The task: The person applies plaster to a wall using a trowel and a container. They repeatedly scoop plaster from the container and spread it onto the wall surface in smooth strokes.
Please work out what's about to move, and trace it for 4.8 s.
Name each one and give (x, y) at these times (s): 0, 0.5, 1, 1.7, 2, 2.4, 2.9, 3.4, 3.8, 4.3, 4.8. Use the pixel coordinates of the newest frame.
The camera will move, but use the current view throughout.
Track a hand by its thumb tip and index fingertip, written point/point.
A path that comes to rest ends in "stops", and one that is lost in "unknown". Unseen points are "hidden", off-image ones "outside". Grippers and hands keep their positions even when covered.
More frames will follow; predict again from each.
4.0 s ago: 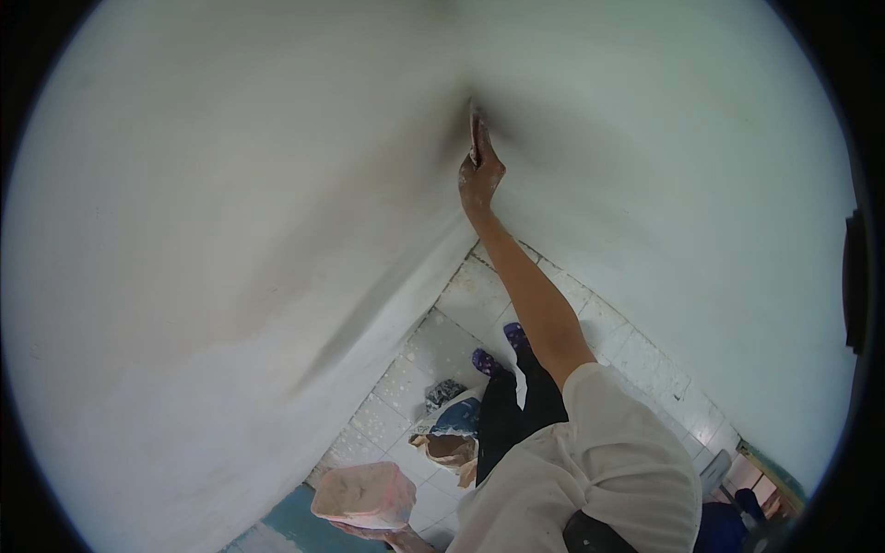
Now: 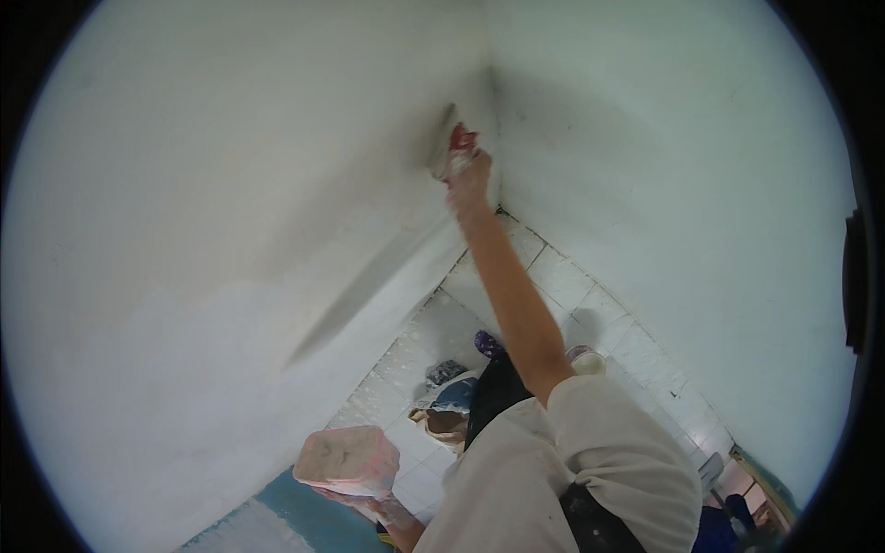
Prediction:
pink plastic plaster container: hidden (379, 428) (354, 437) hidden hidden hidden hidden (277, 531) (272, 535) (267, 538) (260, 550)
red-handled plaster trowel: (451, 144) (427, 179) (413, 138) (227, 283) (186, 393) (282, 242) (325, 270) (225, 362) (208, 381) (177, 464) (169, 492)
right hand: (451, 149)/(447, 142) (431, 196)/(437, 163) (411, 160)/(407, 145) (237, 315)/(221, 268) (209, 407)/(178, 382) (284, 261)/(281, 233) (324, 285)/(321, 258) (228, 383)/(215, 348) (210, 378)/(212, 386) (187, 472)/(168, 455) (178, 501)/(169, 487)

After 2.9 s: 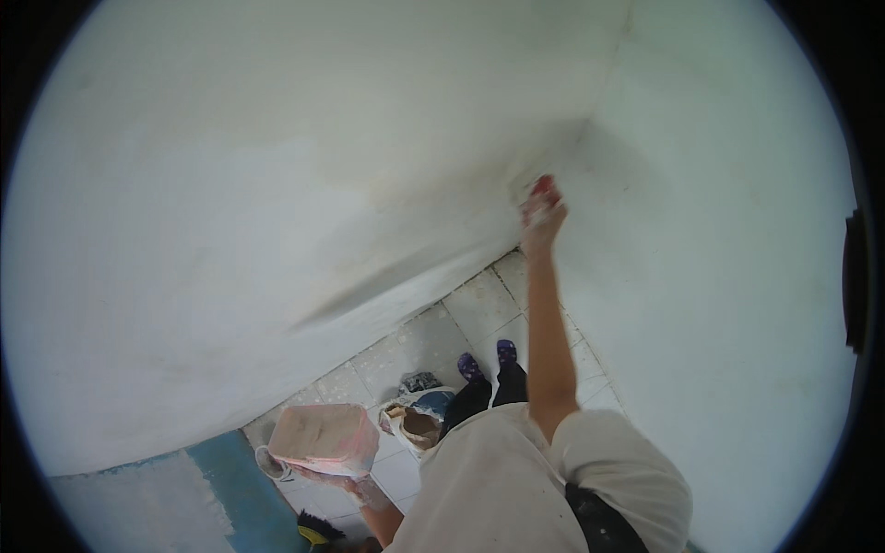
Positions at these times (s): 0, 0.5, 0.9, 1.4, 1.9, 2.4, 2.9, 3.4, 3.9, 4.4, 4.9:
pink plastic plaster container: hidden (319, 455) (317, 457) (296, 464) (286, 479) (293, 513) outside (368, 541) (394, 529) (390, 513) (372, 496)
red-handled plaster trowel: (532, 189) (485, 199) (516, 193) (331, 291) (256, 342) (328, 537) outside outside (475, 536) (473, 512) (482, 472)
right hand: (530, 198)/(528, 182) (467, 221)/(476, 186) (523, 191)/(523, 198) (338, 308)/(330, 272) (261, 361)/(261, 334) (347, 551)/(327, 532) outside outside (483, 539)/(452, 529) (485, 509)/(449, 511) (499, 475)/(470, 461)

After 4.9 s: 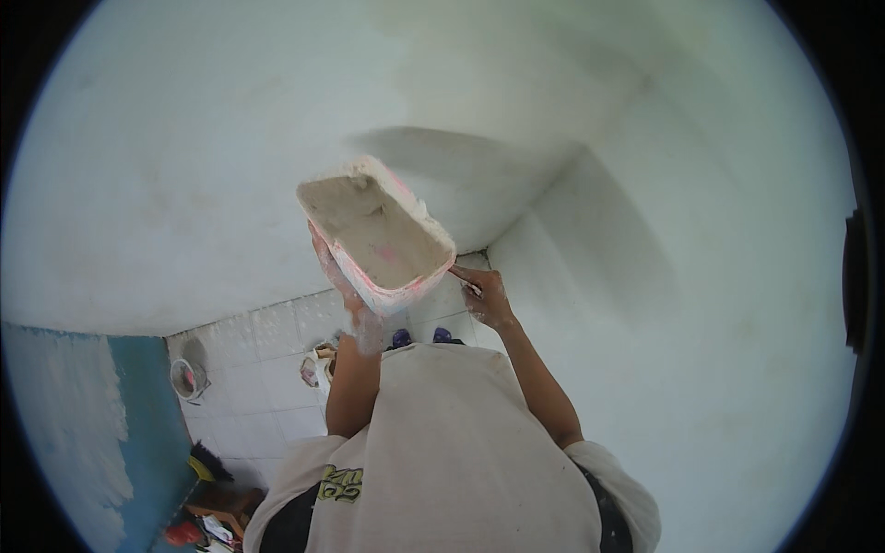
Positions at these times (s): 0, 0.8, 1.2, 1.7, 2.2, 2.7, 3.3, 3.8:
pink plastic plaster container: (376, 234) (411, 225) (373, 216) (393, 187) (454, 183) (475, 189) (483, 189) (483, 207)
red-handled plaster trowel: (459, 279) (503, 216) (462, 178) (462, 157) (584, 174) (543, 142) (565, 146) (551, 161)
left hand: (313, 233)/(330, 205) (421, 279)/(375, 235) (384, 268)/(349, 219) (373, 248)/(339, 205) (435, 199)/(402, 176) (483, 202)/(451, 184) (490, 201)/(462, 183) (488, 216)/(466, 195)
right hand: (472, 290)/(454, 260) (525, 225)/(536, 227) (493, 203)/(475, 206) (475, 181)/(477, 175) (582, 177)/(586, 176) (539, 151)/(548, 136) (564, 152)/(569, 137) (546, 167)/(557, 159)

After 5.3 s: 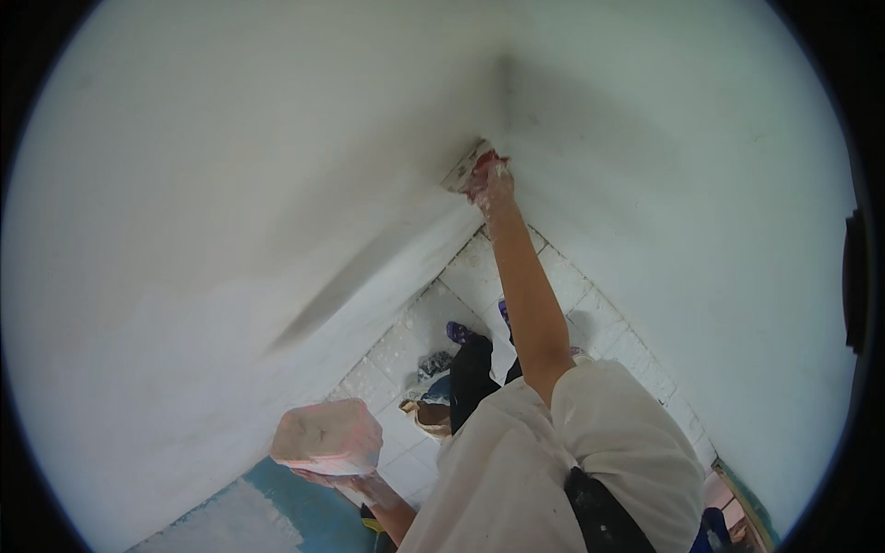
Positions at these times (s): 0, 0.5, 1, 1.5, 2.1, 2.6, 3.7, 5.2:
pink plastic plaster container: hidden hidden hidden (288, 419) (335, 379) (357, 353) (405, 308) (387, 394)
red-handled plaster trowel: (474, 169) (432, 191) (497, 160) (428, 137) (396, 197) (490, 150) (480, 151) (491, 146)
right hand: (489, 156)/(479, 155) (436, 216)/(432, 171) (499, 163)/(504, 148) (429, 151)/(427, 124) (414, 214)/(397, 187) (489, 158)/(493, 138) (484, 164)/(478, 140) (489, 162)/(489, 139)

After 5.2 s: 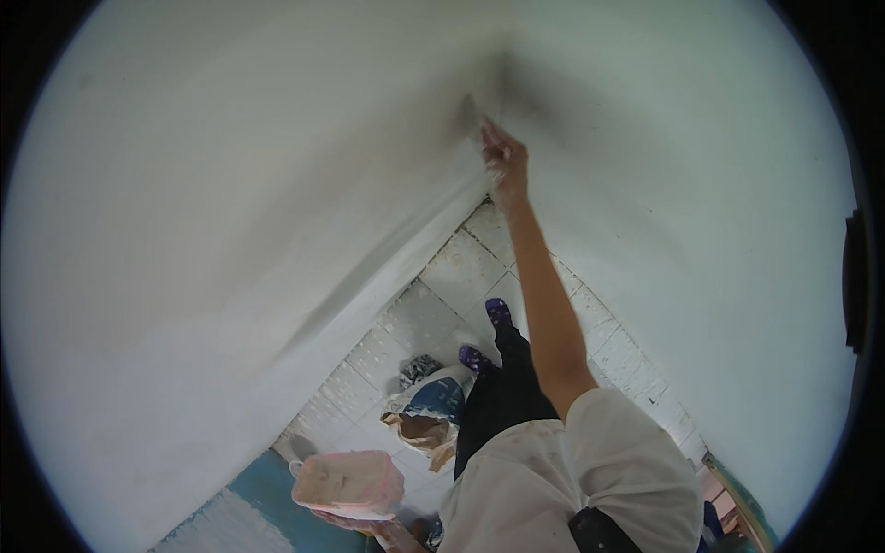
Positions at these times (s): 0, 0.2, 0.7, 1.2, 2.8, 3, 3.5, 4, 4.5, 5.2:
pink plastic plaster container: (347, 485) (328, 493) (361, 523) (342, 505) (325, 470) (310, 487) (292, 524) (285, 540) outside outside
red-handled plaster trowel: (485, 129) (361, 243) (377, 269) (386, 221) (407, 250) (417, 203) (286, 342) (310, 324) (245, 349) (217, 462)
left hand: (315, 512)/(310, 472) (301, 519)/(293, 483) (331, 549)/(325, 517) (313, 531)/(309, 498) (309, 483)/(302, 462) (283, 508)/(279, 478) (269, 543)/(264, 517) outside/(260, 534) outside/(264, 549) outside
right hand: (483, 153)/(483, 119) (378, 267)/(351, 228) (379, 294)/(381, 251) (380, 244)/(380, 211) (408, 242)/(407, 225) (434, 197)/(423, 199) (288, 361)/(277, 320) (315, 324)/(320, 301) (260, 386)/(241, 350) (220, 469)/(218, 459)

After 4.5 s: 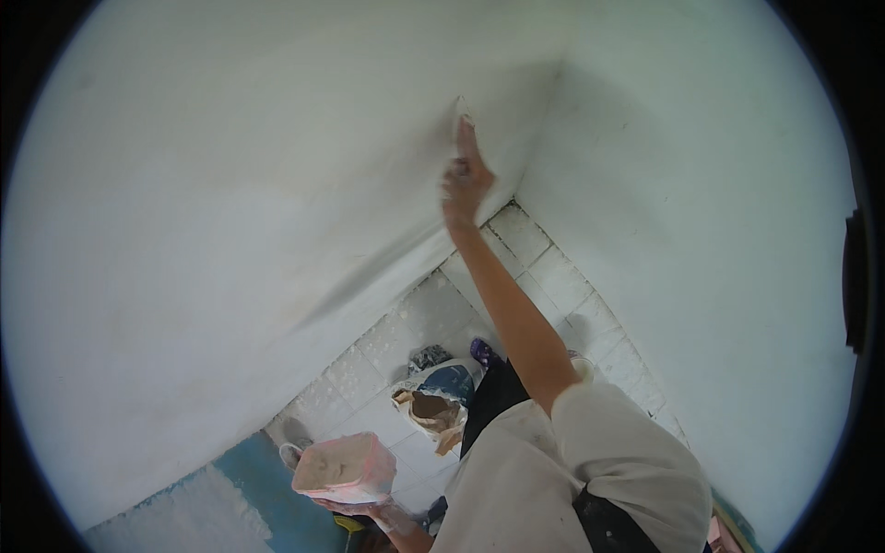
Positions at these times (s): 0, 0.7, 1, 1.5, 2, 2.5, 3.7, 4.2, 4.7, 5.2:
pink plastic plaster container: (344, 467) (345, 520) (295, 529) outside outside outside (337, 465) (332, 475) (327, 493) (356, 451)
red-handled plaster trowel: (462, 131) (452, 167) (303, 515) outside outside outside (426, 238) (341, 306) (325, 256) (394, 191)
left hand: (312, 497)/(308, 462) (310, 527)/(308, 491) (276, 549)/(268, 520) outside outside outside (293, 489)/(293, 458) (306, 500)/(297, 480) (296, 518)/(292, 494) (328, 476)/(314, 452)
right hand: (447, 174)/(457, 132) (447, 178)/(442, 175) (326, 533)/(316, 512) outside outside outside (419, 247)/(433, 222) (334, 309)/(341, 288) (319, 263)/(323, 248) (386, 203)/(403, 170)

